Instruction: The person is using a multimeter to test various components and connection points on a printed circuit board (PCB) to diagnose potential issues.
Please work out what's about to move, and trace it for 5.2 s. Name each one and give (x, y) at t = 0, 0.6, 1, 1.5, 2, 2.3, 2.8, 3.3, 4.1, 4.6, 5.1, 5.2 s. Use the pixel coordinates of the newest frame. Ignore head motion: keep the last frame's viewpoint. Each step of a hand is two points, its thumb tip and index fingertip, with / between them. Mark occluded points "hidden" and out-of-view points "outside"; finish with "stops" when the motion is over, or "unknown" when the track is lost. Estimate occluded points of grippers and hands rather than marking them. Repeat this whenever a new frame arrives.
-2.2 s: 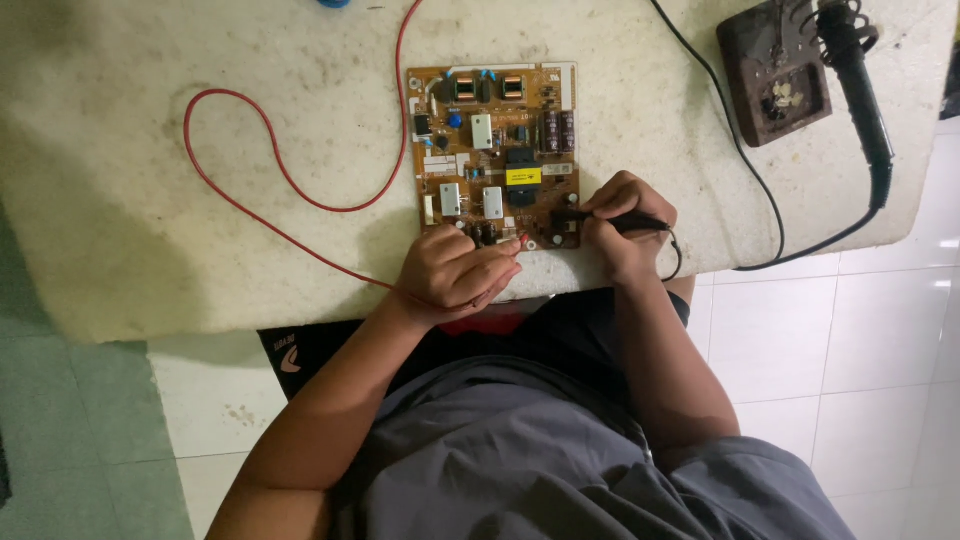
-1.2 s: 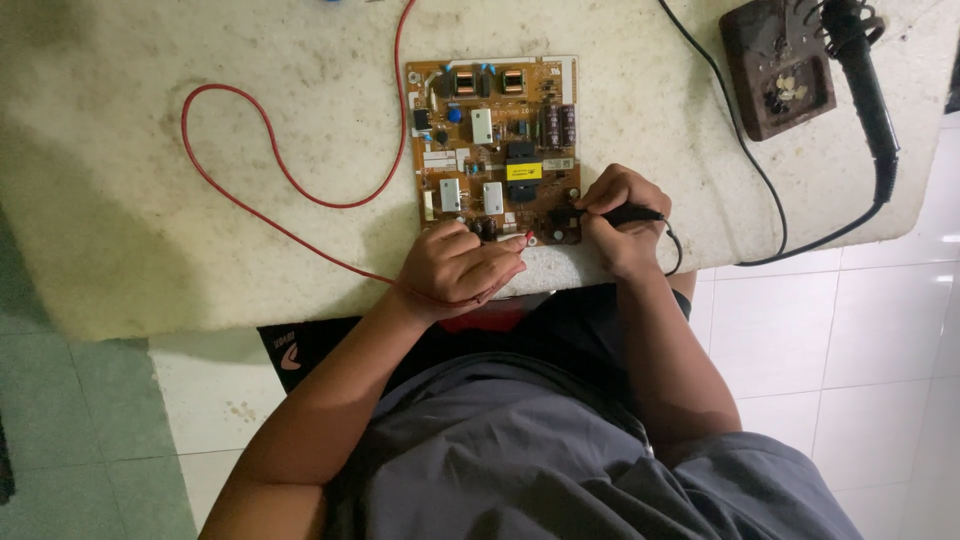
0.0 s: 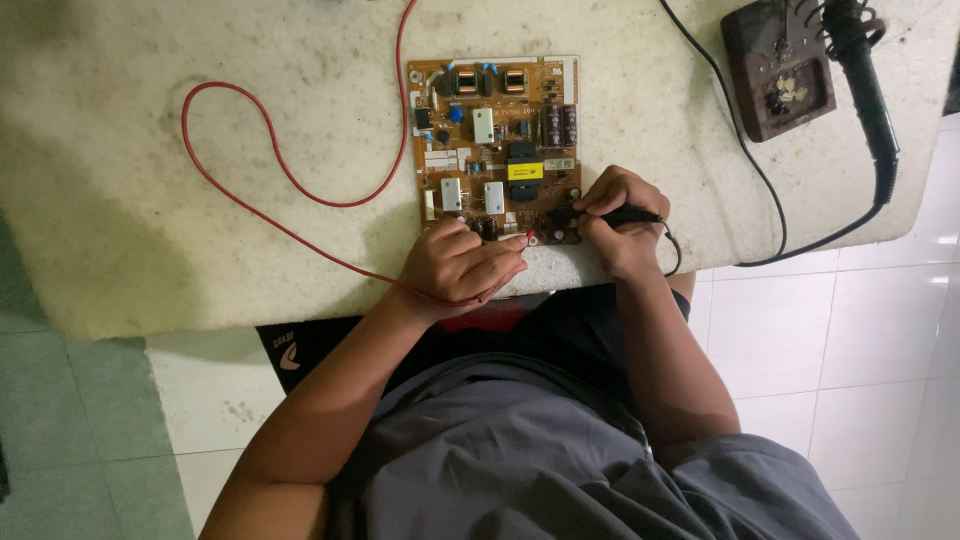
red multimeter probe: (501, 255) (501, 255) (501, 255) (503, 254) (383, 226) (376, 231) (374, 257) (393, 277) stops
black multimeter probe: (621, 214) (621, 214) (621, 214) (633, 196) (622, 212) (613, 229) (545, 296) (512, 295) stops
left hand: (519, 260)/(517, 259) (520, 263)/(517, 261) (519, 261)/(517, 259) (516, 267)/(517, 263) (411, 215)/(400, 214) (416, 220)/(406, 211) (415, 249)/(401, 245) (423, 262)/(418, 269) stops
right hand: (580, 215)/(592, 219) (579, 214)/(592, 219) (580, 214)/(593, 219) (598, 195)/(613, 197) (611, 201)/(614, 210) (606, 217)/(606, 233) (524, 273)/(523, 286) (497, 277)/(499, 295) stops

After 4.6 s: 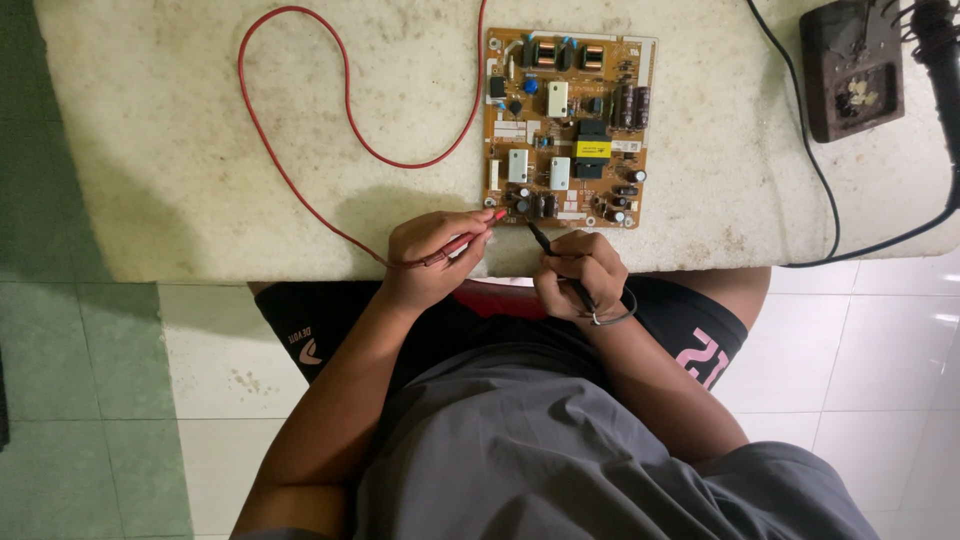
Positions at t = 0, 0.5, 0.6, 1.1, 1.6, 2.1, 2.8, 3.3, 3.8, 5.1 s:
left hand: (493, 228)/(485, 231) (491, 229)/(486, 232) (491, 229)/(486, 232) (494, 228)/(486, 231) (492, 228)/(487, 229) (492, 230)/(487, 231) (492, 228)/(487, 231) (480, 218)/(470, 220) (481, 219)/(470, 217) (491, 218)/(485, 221)
right hand: (552, 252)/(553, 268) (549, 253)/(551, 267) (550, 253)/(551, 267) (549, 254)/(552, 266) (550, 253)/(551, 267) (550, 253)/(550, 268) (547, 255)/(547, 267) (534, 253)/(532, 263) stops

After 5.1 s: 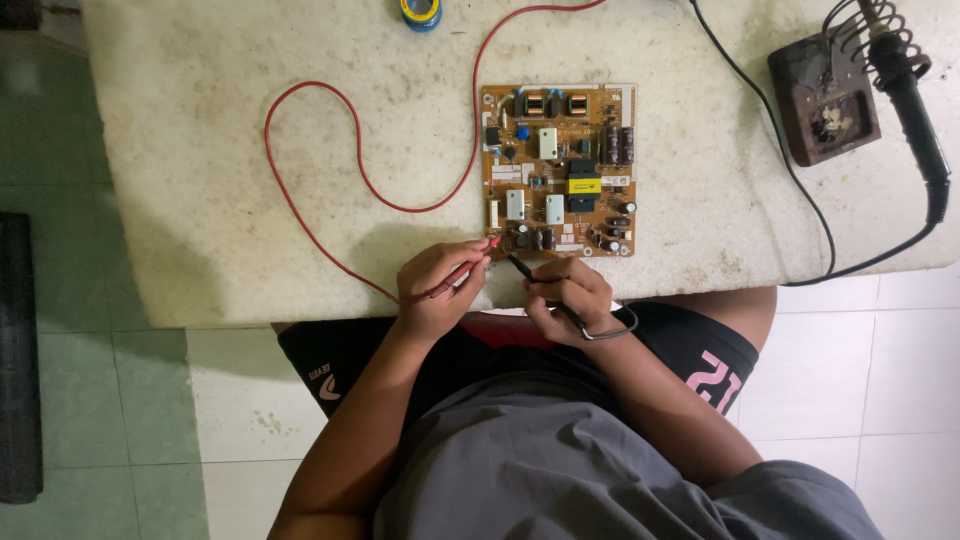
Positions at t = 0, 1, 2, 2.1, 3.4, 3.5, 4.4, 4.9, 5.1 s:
brown circuit board: (558, 171) (558, 171) (558, 171) (558, 171) (558, 171) (558, 171) (582, 187) (604, 170) (603, 172)
red multimeter probe: (461, 270) (462, 271) (462, 269) (462, 269) (446, 259) (446, 258) (438, 257) (425, 255) (424, 257)
black multimeter probe: (547, 293) (548, 292) (547, 292) (547, 293) (724, 197) (698, 158) (660, 90) (709, 184) (727, 220)
left hand: (491, 254)/(486, 257) (490, 255)/(484, 258) (490, 255)/(484, 258) (489, 254)/(484, 258) (476, 243)/(470, 246) (471, 247)/(467, 241) (459, 246)/(453, 241) (448, 245)/(437, 247) (447, 245)/(436, 247)
right hand: (534, 285)/(532, 294) (533, 284)/(531, 294) (534, 283)/(532, 295) (534, 283)/(532, 295) (701, 156)/(695, 166) (670, 120)/(662, 100) (615, 102)/(620, 108) (707, 168)/(702, 168) (698, 184)/(692, 185)

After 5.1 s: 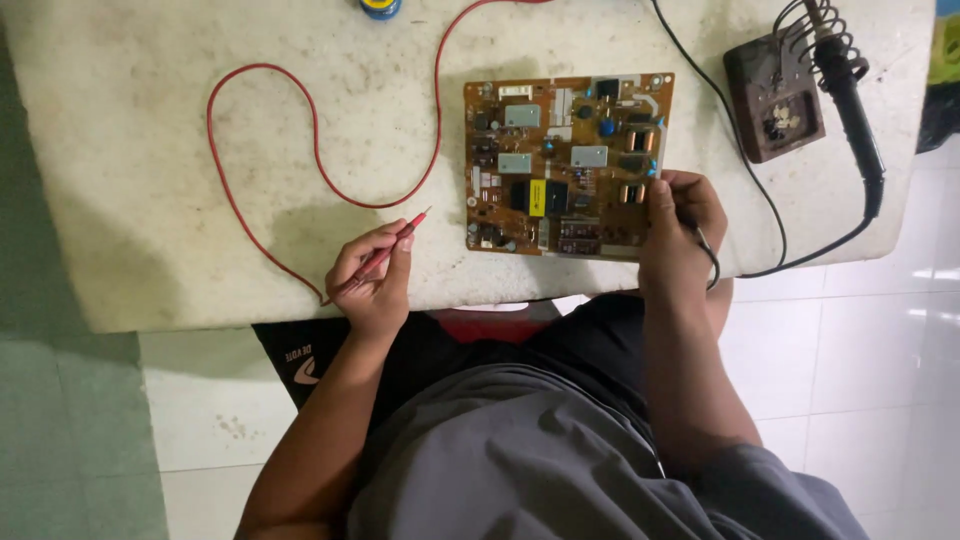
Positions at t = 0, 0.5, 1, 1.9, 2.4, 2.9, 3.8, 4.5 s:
brown circuit board: (564, 166) (536, 174) (523, 178) stops
red multimeter probe: (384, 252) (364, 258) (410, 241) (506, 194) stops
black multimeter probe: (682, 214) (667, 212) (675, 192) (612, 233) (609, 229) stops
left hand: (408, 239)/(396, 242) (382, 246)/(368, 247) (447, 228)/(433, 219) (532, 188)/(531, 185) stops
right hand: (655, 179)/(650, 180) (626, 188)/(632, 185) (718, 182)/(689, 200) (590, 222)/(602, 229) stops

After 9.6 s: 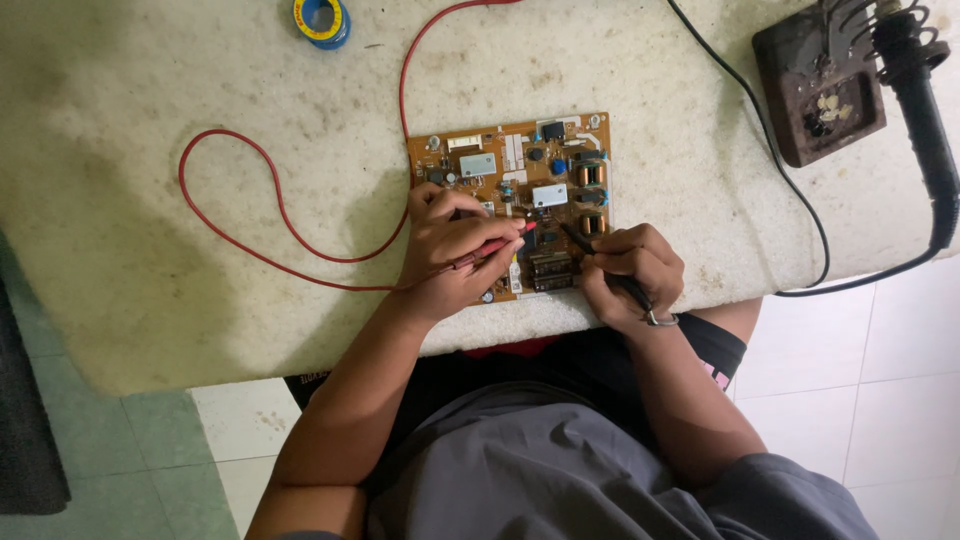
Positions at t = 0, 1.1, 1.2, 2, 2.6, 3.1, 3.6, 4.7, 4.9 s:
red multimeter probe: (490, 246) (491, 246) (491, 246) (491, 247) (492, 246) (491, 248) (451, 289) (429, 319) (429, 315)
black multimeter probe: (609, 266) (608, 266) (608, 266) (608, 266) (608, 265) (636, 261) (641, 247) (566, 340) (569, 334)
left hand: (520, 239)/(517, 241) (520, 236)/(519, 239) (521, 236)/(519, 240) (521, 237)/(518, 241) (523, 238)/(520, 242) (521, 237)/(518, 239) (479, 271)/(477, 275) (466, 306)/(456, 305) (468, 302)/(458, 301)
right hand: (595, 253)/(598, 268) (591, 254)/(596, 270) (590, 255)/(597, 269) (591, 256)/(594, 269) (592, 255)/(596, 271) (621, 243)/(632, 258) (624, 237)/(637, 241) (553, 326)/(563, 346) (555, 318)/(565, 339)

